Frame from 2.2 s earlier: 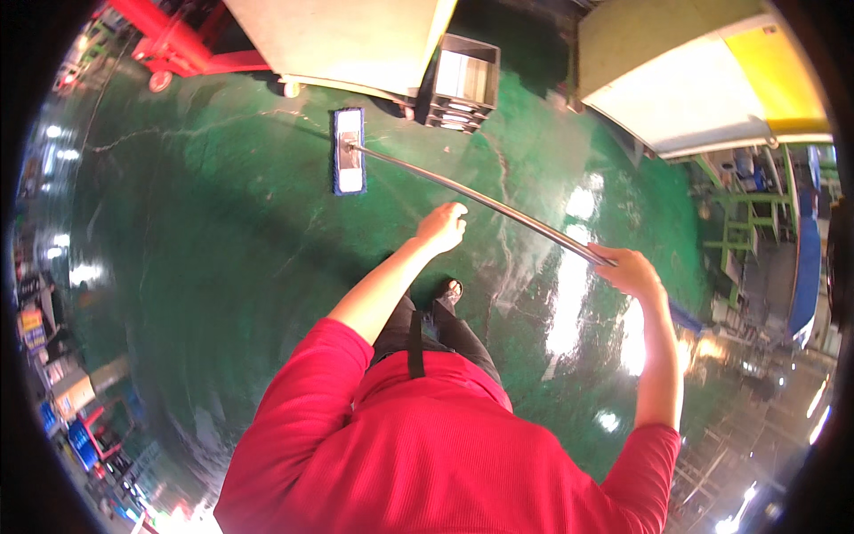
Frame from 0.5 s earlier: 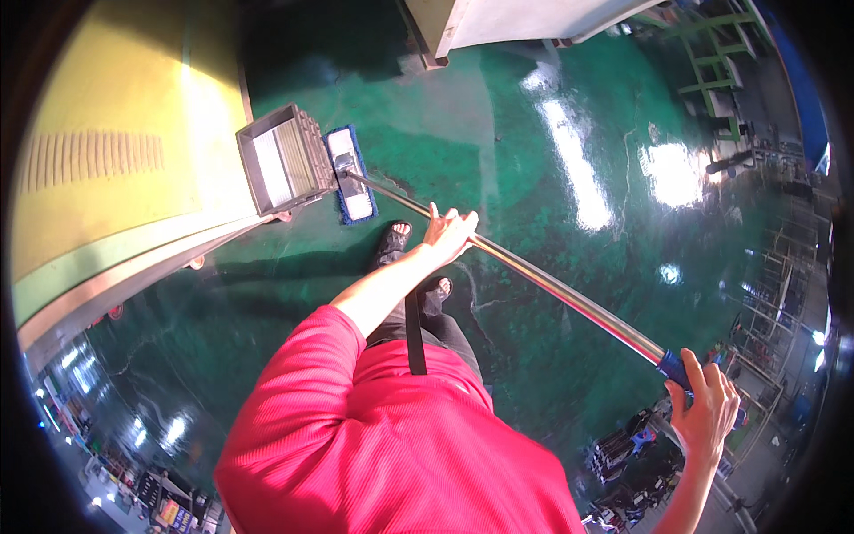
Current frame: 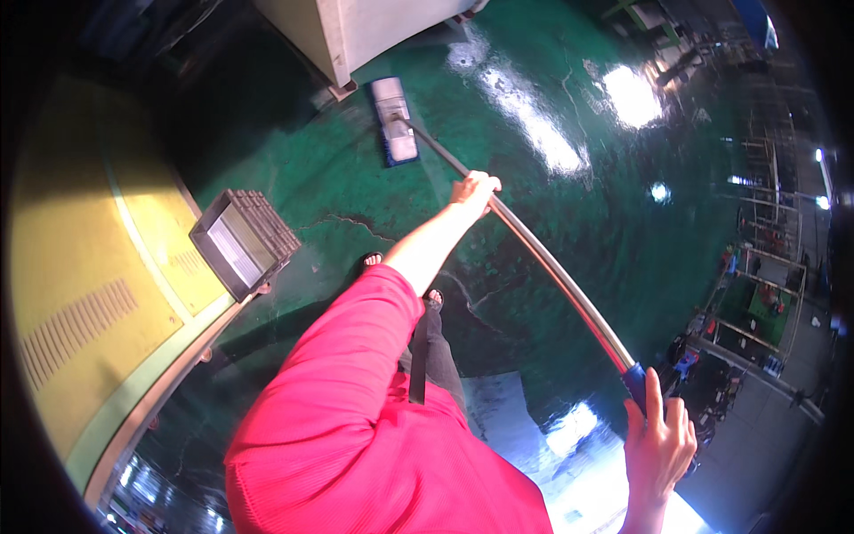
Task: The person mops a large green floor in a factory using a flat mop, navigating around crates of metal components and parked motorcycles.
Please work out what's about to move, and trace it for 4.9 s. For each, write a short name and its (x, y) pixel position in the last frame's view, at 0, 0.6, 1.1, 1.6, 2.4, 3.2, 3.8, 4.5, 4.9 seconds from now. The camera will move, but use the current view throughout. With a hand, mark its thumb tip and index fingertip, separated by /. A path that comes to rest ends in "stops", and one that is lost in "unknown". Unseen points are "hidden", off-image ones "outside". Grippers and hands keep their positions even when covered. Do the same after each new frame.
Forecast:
flat mop with metal pole and blue grip: (502, 211) (498, 295) (549, 388) (614, 428) (616, 422) (635, 445) (648, 464) (655, 472) (660, 471)
left hand: (494, 192)/(494, 192) (476, 290)/(479, 279) (511, 345)/(510, 344) (587, 410)/(589, 410) (577, 386)/(582, 380) (611, 408)/(611, 409) (629, 439)/(631, 439) (638, 460)/(638, 460) (646, 460)/(646, 460)
right hand: (635, 407)/(657, 375) (647, 444)/(662, 420) (606, 486)/(621, 475) (612, 525)/(628, 517) (628, 502)/(625, 498) (639, 496)/(642, 494) (647, 509)/(648, 508) (655, 514)/(655, 514) (657, 511)/(656, 511)

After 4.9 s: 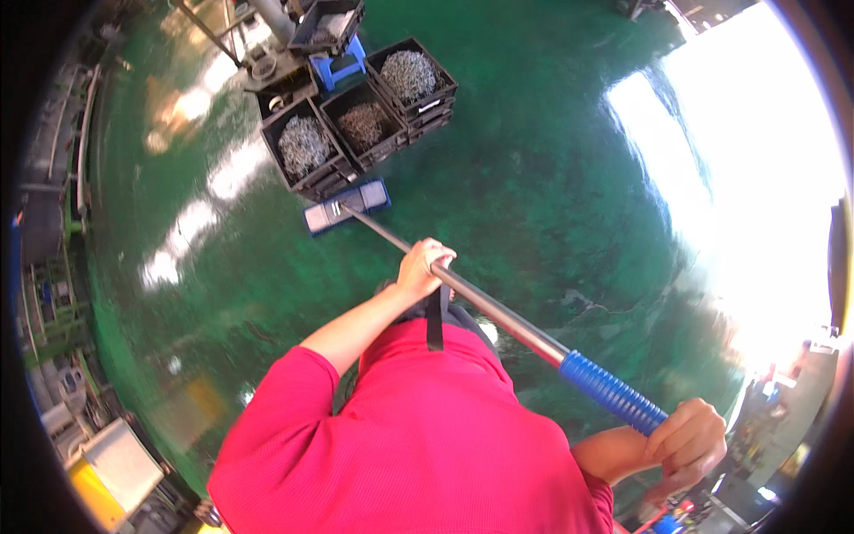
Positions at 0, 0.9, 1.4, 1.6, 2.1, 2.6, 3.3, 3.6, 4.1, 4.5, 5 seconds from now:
flat mop with metal pole and blue grip: (446, 276) (615, 66) outside outside outside outside outside outside outside outside outside
left hand: (448, 262)/(449, 259) (606, 96)/(606, 88) (568, 28)/(567, 22) (560, 10)/(559, 3) outside outside outside outside outside outside outside
right hand: (661, 494)/(658, 492) (794, 98)/(793, 97) outside outside unknown

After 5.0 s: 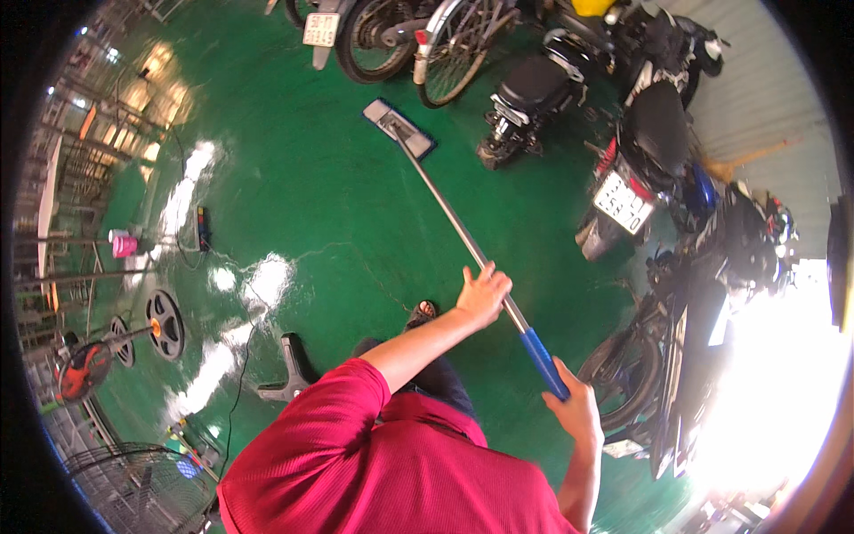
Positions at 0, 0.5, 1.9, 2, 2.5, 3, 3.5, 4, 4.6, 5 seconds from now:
flat mop with metal pole and blue grip: (471, 250) (343, 257) (170, 77) (176, 62) (193, 19) (189, 6) (181, 7) outside outside (117, 38)
left hand: (497, 304)/(504, 289) (406, 309)/(407, 294) (207, 69)/(201, 63) (214, 53)/(208, 46) (212, 18)/(212, 13) (183, 147)/(185, 152) (169, 21)/(170, 23) (169, 21)/(168, 23) (163, 5)/(161, 7) (121, 34)/(118, 36)
right hand: (548, 399)/(559, 359) (474, 375)/(477, 343) (193, 41)/(203, 41) (198, 23)/(208, 23) outside outside outside outside unknown

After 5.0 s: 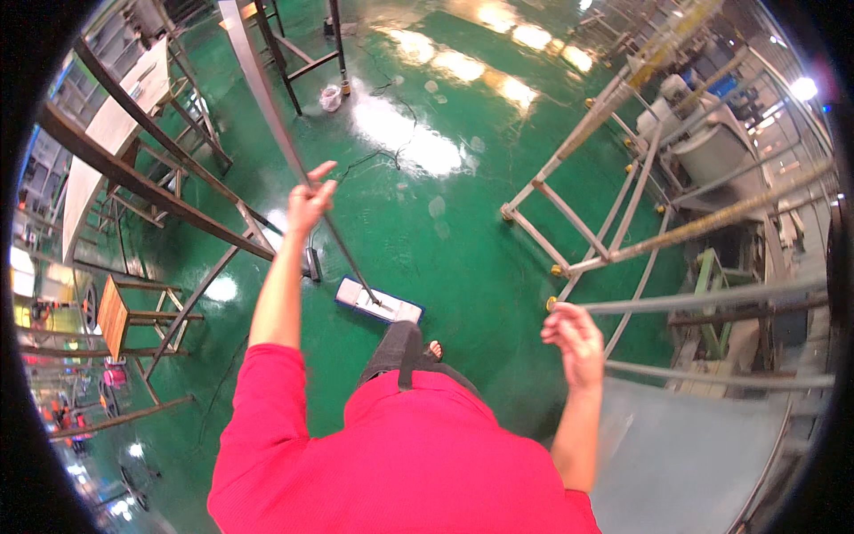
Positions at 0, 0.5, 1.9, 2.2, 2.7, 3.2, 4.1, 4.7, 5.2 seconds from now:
flat mop with metal pole and blue grip: (304, 184) (306, 83) outside outside outside outside outside outside outside
left hand: (334, 187)/(332, 171) (325, 69)/(329, 72) outside outside outside outside outside outside outside
right hand: (563, 324)/(558, 307) (496, 224)/(493, 222) (547, 117)/(550, 118) (526, 23)/(525, 25) (528, 27)/(530, 29) (539, 7)/(538, 9) (536, 5)/(537, 7) outside outside

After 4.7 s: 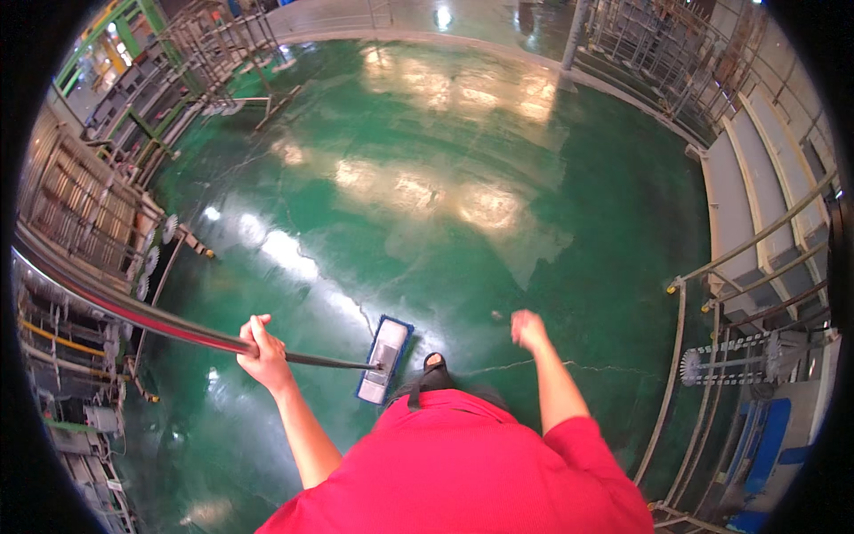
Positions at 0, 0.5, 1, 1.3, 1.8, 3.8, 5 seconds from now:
flat mop with metal pole and blue grip: (237, 346) (296, 155) (334, 71) (369, 36) (386, 8) outside outside
left hand: (255, 318)/(268, 320) (306, 145)/(313, 150) (348, 66)/(352, 72) (380, 33)/(383, 37) (394, 7)/(397, 10) outside outside
right hand: (519, 327)/(516, 329) (542, 363)/(546, 368) (493, 114)/(489, 113) (522, 256)/(526, 260) (510, 64)/(509, 67) (506, 40)/(505, 41) (497, 24)/(497, 25)

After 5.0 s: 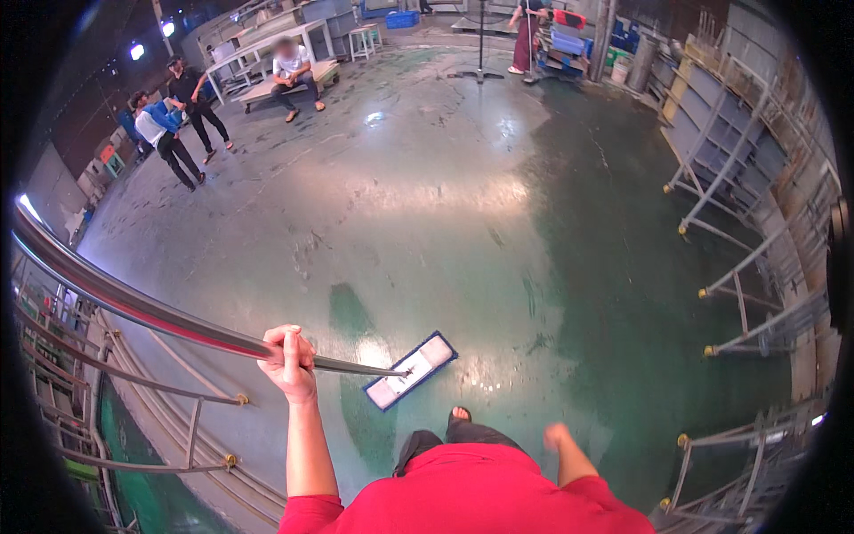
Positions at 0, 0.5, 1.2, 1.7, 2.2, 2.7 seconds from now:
flat mop with metal pole and blue grip: (258, 348) (332, 173) (407, 114) (429, 106) (452, 73) (443, 51)
left hand: (288, 331)/(294, 332) (320, 98)/(319, 97) (344, 85)/(338, 80) (367, 66)/(368, 66) (365, 139)/(361, 144) (376, 83)/(374, 87)
right hand: (543, 434)/(545, 437) (421, 224)/(414, 204) (443, 152)/(446, 151) (458, 139)/(462, 143) (448, 98)/(452, 102) (439, 70)/(442, 73)

